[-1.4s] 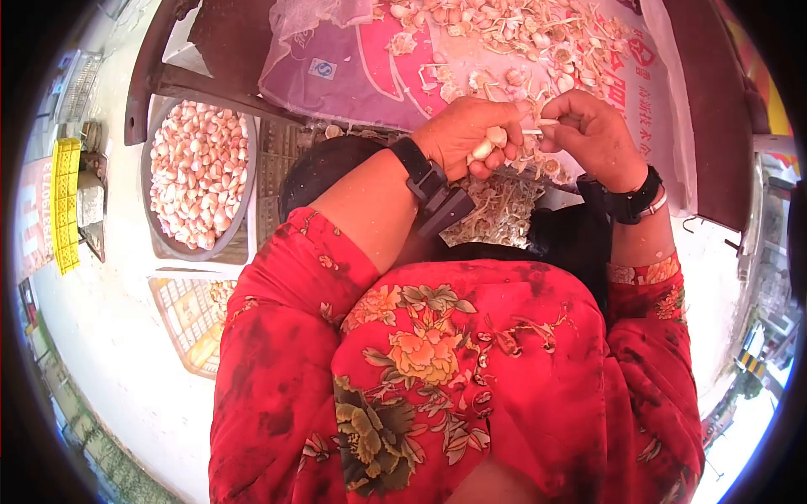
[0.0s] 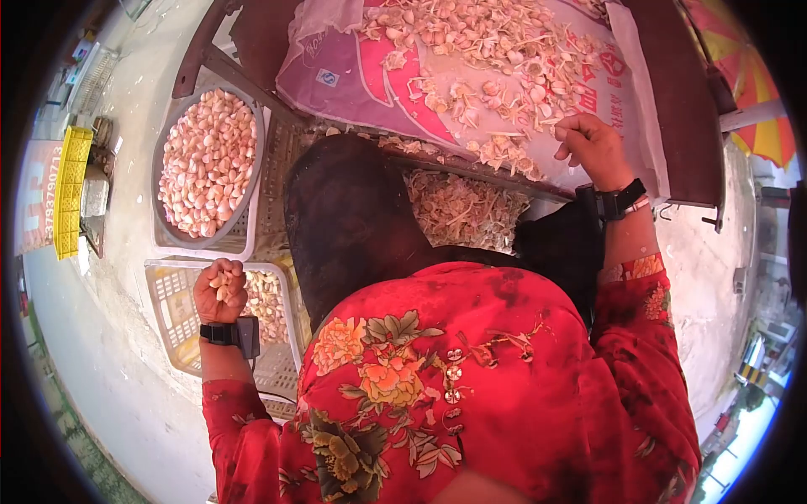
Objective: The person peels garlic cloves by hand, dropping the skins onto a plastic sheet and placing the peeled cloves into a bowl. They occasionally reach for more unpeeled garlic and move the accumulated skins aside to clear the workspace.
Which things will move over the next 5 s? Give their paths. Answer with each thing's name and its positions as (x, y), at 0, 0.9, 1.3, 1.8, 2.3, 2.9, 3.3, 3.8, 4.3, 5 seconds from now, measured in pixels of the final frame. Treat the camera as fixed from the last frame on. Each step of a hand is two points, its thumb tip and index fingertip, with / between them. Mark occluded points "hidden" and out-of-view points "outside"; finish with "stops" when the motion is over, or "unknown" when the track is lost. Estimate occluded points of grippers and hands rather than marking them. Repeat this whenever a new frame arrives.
handful of garlic cloves: hidden hidden hidden (490, 137) (470, 139) (471, 143) (469, 135) (468, 134) (466, 134) (461, 118)
left hand: (212, 263)/(226, 267) (369, 136)/(384, 137) (501, 175)/(501, 178) (501, 149)/(509, 143) (487, 122)/(493, 136) (488, 116)/(499, 135) (484, 115)/(490, 130) (482, 109)/(491, 130) (476, 102)/(490, 126) (466, 95)/(474, 109)
right hand: (561, 132)/(559, 131) (545, 91)/(544, 85) (507, 160)/(502, 147) (520, 146)/(518, 142) (540, 90)/(537, 85) (517, 107)/(511, 103) (527, 101)/(527, 96) (518, 93)/(518, 90) (531, 96)/(527, 86) (497, 85)/(493, 73)

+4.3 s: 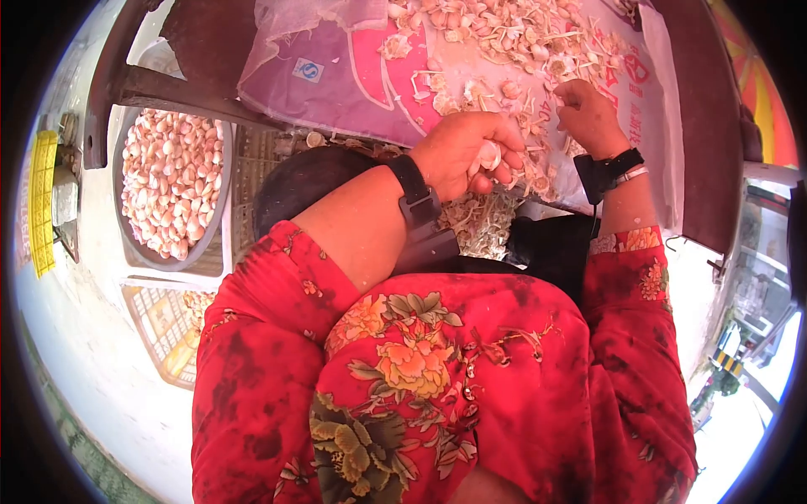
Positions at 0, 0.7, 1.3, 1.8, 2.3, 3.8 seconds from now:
handful of garlic cloves: (487, 156) (482, 136) (482, 156) (428, 207) (143, 189) hidden
left hand: (503, 119)/(516, 148) (491, 108)/(499, 125) (485, 121)/(498, 140) (427, 141)/(452, 160) (123, 179)/(138, 162) (519, 149)/(529, 155)
right hand: (558, 106)/(553, 91) (521, 89)/(517, 72) (494, 134)/(485, 124) (455, 221)/(446, 194) (571, 153)/(566, 139) (527, 120)/(530, 102)

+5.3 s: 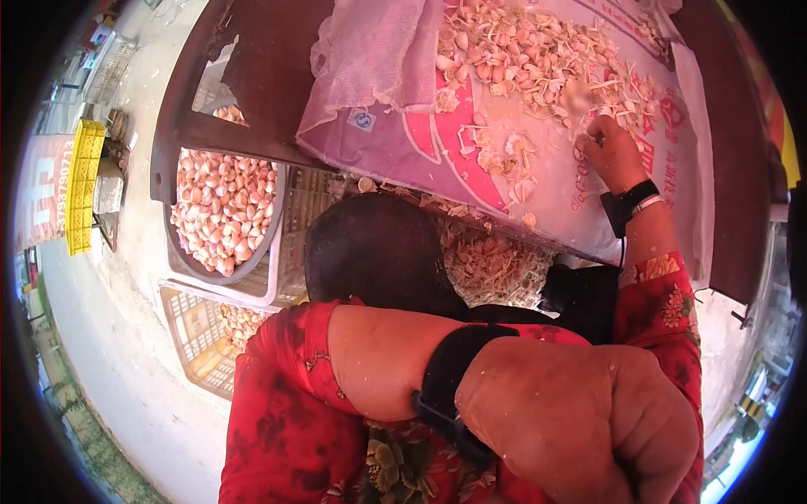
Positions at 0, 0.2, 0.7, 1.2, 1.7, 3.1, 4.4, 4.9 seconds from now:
handful of garlic cloves: hidden hidden hidden (523, 206) (527, 194) (531, 213) (523, 188) (523, 204)
pinkish garlic clove: hidden hidden hidden hidden hidden (561, 194) (598, 224) hidden
left hand: outside outside outside (537, 182)/(547, 198) (534, 154)/(554, 188) (553, 195)/(554, 214) (531, 138)/(545, 180) (543, 189)/(555, 187)
right hand: (585, 143)/(592, 134) (581, 150)/(589, 141) (605, 158)/(605, 156) (576, 159)/(577, 151) (581, 170)/(574, 161) (564, 195)/(562, 184) (625, 225)/(607, 203) (689, 448)/(679, 448)

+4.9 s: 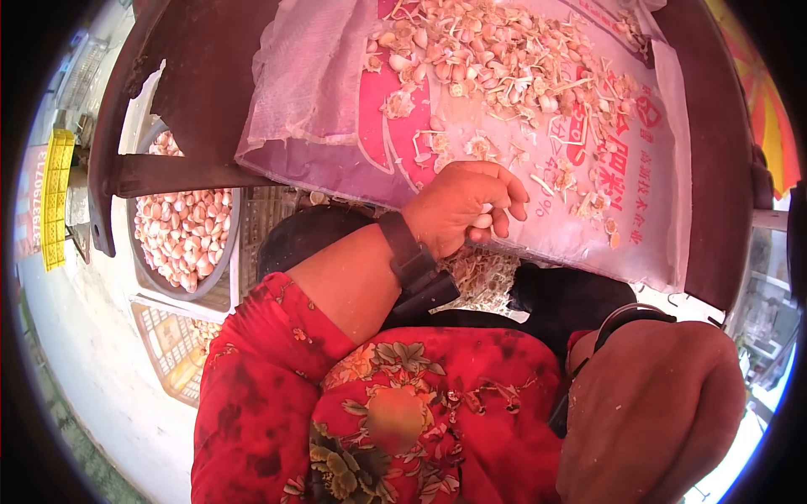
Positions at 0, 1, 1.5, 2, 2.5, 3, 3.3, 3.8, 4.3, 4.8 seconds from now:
handful of garlic cloves: (482, 218) (490, 208) (483, 205) (486, 206) (489, 211) (487, 202) (490, 209) (475, 251) (219, 263) hidden
pinkish garlic clove: hidden hidden (543, 129) (551, 149) (560, 176) (570, 212) (527, 189) (504, 241) hidden hidden
left hand: (504, 202)/(517, 199) (511, 176)/(521, 203) (502, 175)/(511, 193) (507, 184)/(512, 198) (510, 193)/(513, 206) (504, 160)/(522, 185) (513, 172)/(525, 192) (499, 207)/(508, 230) (200, 241)/(230, 227) (145, 234)/(156, 223)
right hand: outside (544, 106)/(553, 100) (561, 128)/(548, 117) outside outside/(611, 503) (591, 229)/(571, 185) (533, 197)/(532, 186) (511, 254)/(517, 244) (503, 250)/(503, 234) (578, 128)/(569, 113)

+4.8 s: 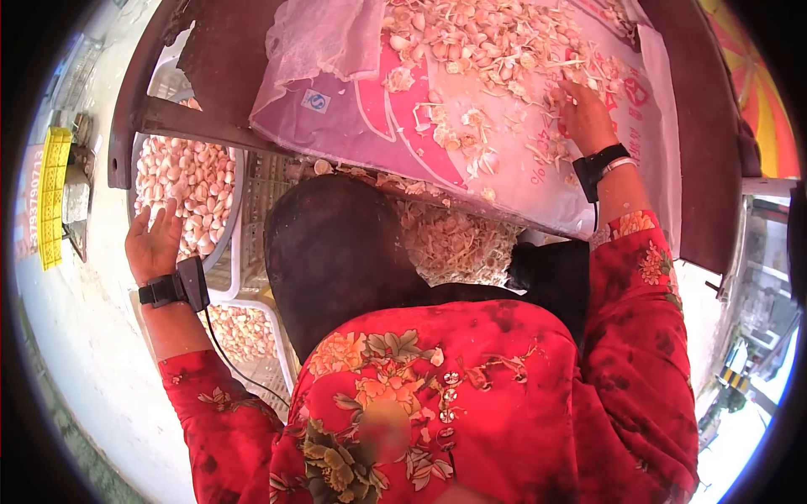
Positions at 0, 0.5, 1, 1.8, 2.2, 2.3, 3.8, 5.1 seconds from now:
handful of garlic cloves: hidden hidden hidden (471, 196) (471, 177) (471, 179) (481, 187) (480, 164)
left hand: (147, 212)/(157, 203) (500, 184)/(498, 184) (541, 237)/(541, 258) (494, 153)/(500, 187) (500, 141)/(496, 167) (501, 143)/(497, 169) (504, 154)/(501, 167) (495, 127)/(512, 156)
right hand: (567, 103)/(559, 89) (532, 160)/(529, 147) (546, 223)/(543, 204) (543, 102)/(539, 91) (500, 79)/(509, 70) (516, 91)/(522, 87) (571, 150)/(557, 137) (538, 74)/(538, 71)

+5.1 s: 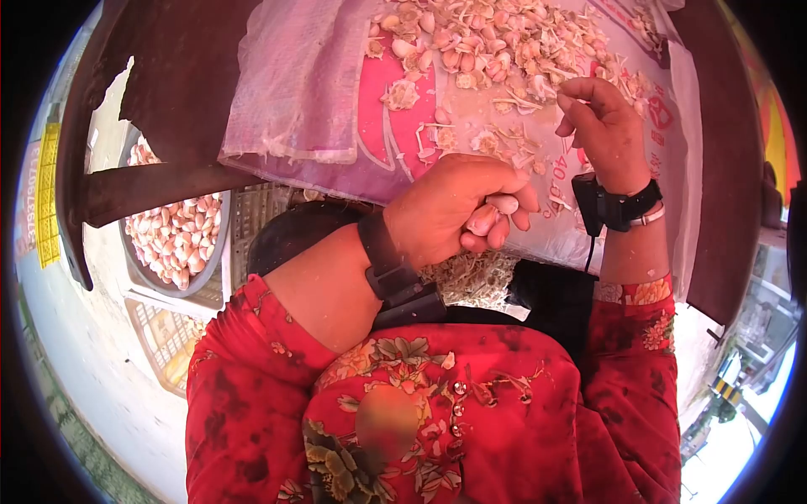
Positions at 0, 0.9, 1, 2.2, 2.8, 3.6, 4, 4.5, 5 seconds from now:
handful of garlic cloves: (490, 213) (487, 209) (488, 212) (487, 189) (487, 185) (482, 190) (489, 206) (497, 486) hidden
left hand: (513, 171)/(528, 206) (523, 174)/(519, 187) (525, 179)/(518, 192) (496, 142)/(515, 160) (496, 139)/(519, 163) (500, 157)/(508, 164) (509, 177)/(517, 188) (564, 499)/(568, 491) outside
right hand: (566, 100)/(565, 95) (539, 190)/(542, 175) (536, 200)/(536, 189) (545, 196)/(540, 187) (505, 89)/(514, 82) (527, 125)/(534, 122) (518, 188)/(515, 175) (595, 240)/(583, 236) (536, 282)/(531, 274)

